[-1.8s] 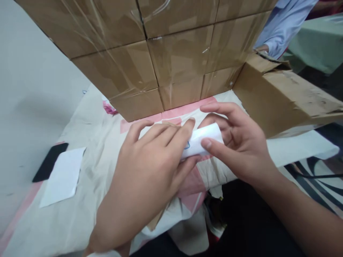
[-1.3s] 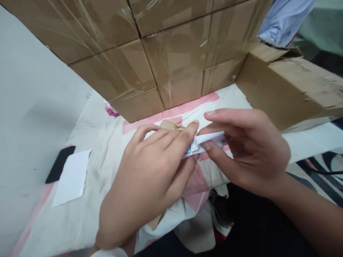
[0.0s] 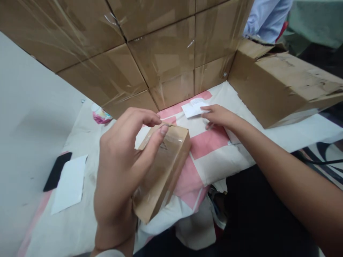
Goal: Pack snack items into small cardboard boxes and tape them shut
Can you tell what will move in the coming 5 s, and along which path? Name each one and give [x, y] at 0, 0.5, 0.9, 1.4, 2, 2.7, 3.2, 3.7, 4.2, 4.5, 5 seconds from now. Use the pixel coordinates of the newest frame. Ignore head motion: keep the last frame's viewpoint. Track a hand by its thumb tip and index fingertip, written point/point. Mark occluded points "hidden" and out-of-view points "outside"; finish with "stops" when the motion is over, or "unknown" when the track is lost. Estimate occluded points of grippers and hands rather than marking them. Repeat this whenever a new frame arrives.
small taped cardboard box: [162, 168] [162, 168] [162, 168] [162, 168] [164, 158] [155, 164] [155, 162] [167, 157] [240, 139] [331, 118] [281, 102]
small blue-bordered sticker: [162, 125] [199, 162] [189, 148] [203, 116] [194, 137] [182, 163] [183, 162] hidden hidden hidden hidden
small taped cardboard box: [284, 84] [284, 84] [284, 84] [284, 84] [284, 84] [284, 84] [284, 84] [284, 84] [284, 84] [299, 44] [232, 58]
left hand: [165, 129]/[164, 129] [192, 153]/[188, 127] [188, 148]/[178, 121] [192, 149]/[183, 125] [157, 177]/[176, 154] [162, 184]/[174, 163] [161, 184]/[174, 162] [160, 178]/[169, 190] [193, 152]/[196, 141] [191, 152]/[194, 141] [188, 152]/[194, 141]
right hand: [201, 115]/[201, 108] [190, 156]/[200, 171] [209, 110]/[216, 119] [203, 123]/[212, 128] [200, 136]/[198, 140] [186, 163]/[185, 160] [182, 178]/[170, 139] [196, 195]/[194, 140] unknown

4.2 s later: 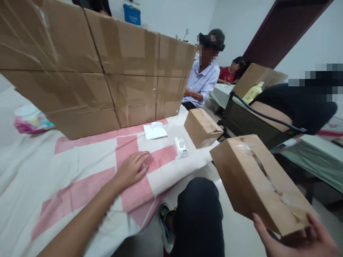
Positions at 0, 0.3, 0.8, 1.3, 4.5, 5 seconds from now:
small taped cardboard box: [189, 145] [209, 139] [205, 131] [205, 128] [200, 120] [200, 120]
small cardboard box with pen scribble: hidden hidden [12, 96] [12, 96] [23, 88] outside
pink and white snack packet: [31, 120] [31, 120] [31, 120] [31, 120] [19, 119] outside
small taped cardboard box: [203, 128] [196, 112] [192, 108] [191, 107] [187, 101] [187, 101]

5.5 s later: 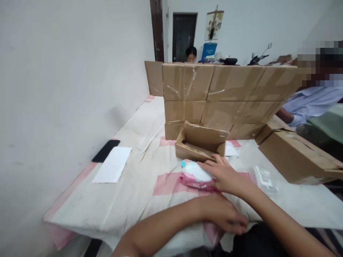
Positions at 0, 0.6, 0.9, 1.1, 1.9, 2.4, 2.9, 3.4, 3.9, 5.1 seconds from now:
small cardboard box with pen scribble: [201, 143] [213, 145] [204, 157] [216, 147] [226, 230] [226, 230] [203, 196] [196, 183] [196, 191] [170, 182]
pink and white snack packet: [197, 176] [199, 175] [207, 210] [228, 195] [192, 192] [204, 201] [195, 186] [195, 186] hidden hidden
left hand: [243, 232]/[242, 227] [209, 158]/[208, 148] [205, 160]/[201, 150] [205, 178]/[199, 167] [125, 248]/[126, 243] [147, 252]/[145, 240] [164, 203]/[164, 183] [166, 180]/[165, 158] [175, 204]/[182, 187] unknown
right hand: [213, 179]/[197, 164] [202, 189]/[194, 161] [220, 223]/[193, 184] [317, 245]/[244, 182] [202, 223]/[196, 187] [204, 210]/[200, 196] [209, 174]/[202, 173] [226, 167]/[222, 162] [219, 182]/[212, 176] [285, 167]/[277, 169]

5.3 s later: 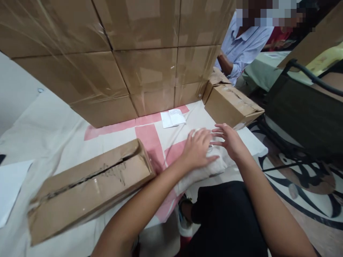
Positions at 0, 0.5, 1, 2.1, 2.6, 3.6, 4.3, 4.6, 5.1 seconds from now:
left hand: [218, 160]/[214, 140] [210, 152]/[206, 130] [212, 151]/[206, 128] [207, 148]/[202, 125] [210, 147]/[202, 125] [208, 148]/[202, 126] [210, 148]/[203, 126] [207, 148]/[203, 126] [209, 150]/[202, 126]
right hand: [222, 124]/[216, 127] [224, 123]/[215, 128] [216, 123]/[213, 127] [216, 154]/[219, 147] [207, 146]/[212, 150] [215, 147]/[211, 149] [211, 145]/[207, 150] [213, 152]/[210, 156] [214, 151]/[211, 162]

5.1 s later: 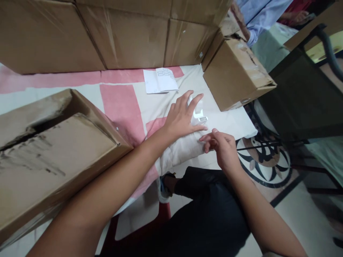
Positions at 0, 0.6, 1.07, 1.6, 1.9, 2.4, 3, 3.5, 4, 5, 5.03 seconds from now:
small cardboard box with pen scribble: [54, 153] [54, 153] [54, 153] [54, 153] [54, 153] [54, 153] [54, 153] [54, 153] [54, 153] [60, 174] [61, 174]
strip of clear tape: hidden [206, 127] [207, 127] [205, 130] [207, 129] [203, 131] [204, 130] [224, 123] [167, 134] hidden hidden
left hand: [203, 128]/[201, 96] [202, 121]/[203, 96] [199, 118]/[198, 93] [204, 120]/[199, 94] [202, 122]/[198, 94] [203, 128]/[199, 97] [207, 117]/[198, 97] [205, 124]/[197, 97] unknown
right hand: [212, 129]/[205, 142] [206, 131]/[203, 146] [207, 132]/[204, 146] [207, 132]/[204, 146] [207, 132]/[204, 146] [203, 133]/[199, 144] [202, 134]/[200, 148] [226, 120]/[217, 142] unknown

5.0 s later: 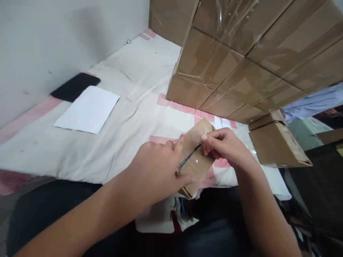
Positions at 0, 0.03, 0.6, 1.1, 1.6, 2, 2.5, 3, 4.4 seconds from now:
small cardboard box with pen scribble: [193, 157] [193, 157] [193, 162] [193, 164] [193, 165] [192, 165] [193, 162] [192, 162] [155, 125]
strip of clear tape: [197, 139] [197, 139] [198, 143] [194, 149] [193, 150] [192, 150] [196, 152] [197, 156] hidden
left hand: [190, 174]/[182, 137] [191, 174]/[183, 138] [185, 169]/[193, 137] [176, 182]/[189, 153] [177, 194]/[192, 153] [174, 160]/[197, 147] [185, 160]/[195, 153] [188, 162]/[194, 153] [149, 138]/[156, 131]
right hand: [198, 137]/[209, 154] [196, 137]/[208, 155] [204, 139]/[211, 162] [211, 145]/[214, 161] [204, 148]/[207, 144] [202, 149]/[200, 139] [203, 154]/[201, 146] [211, 164]/[208, 146] [231, 132]/[228, 130]

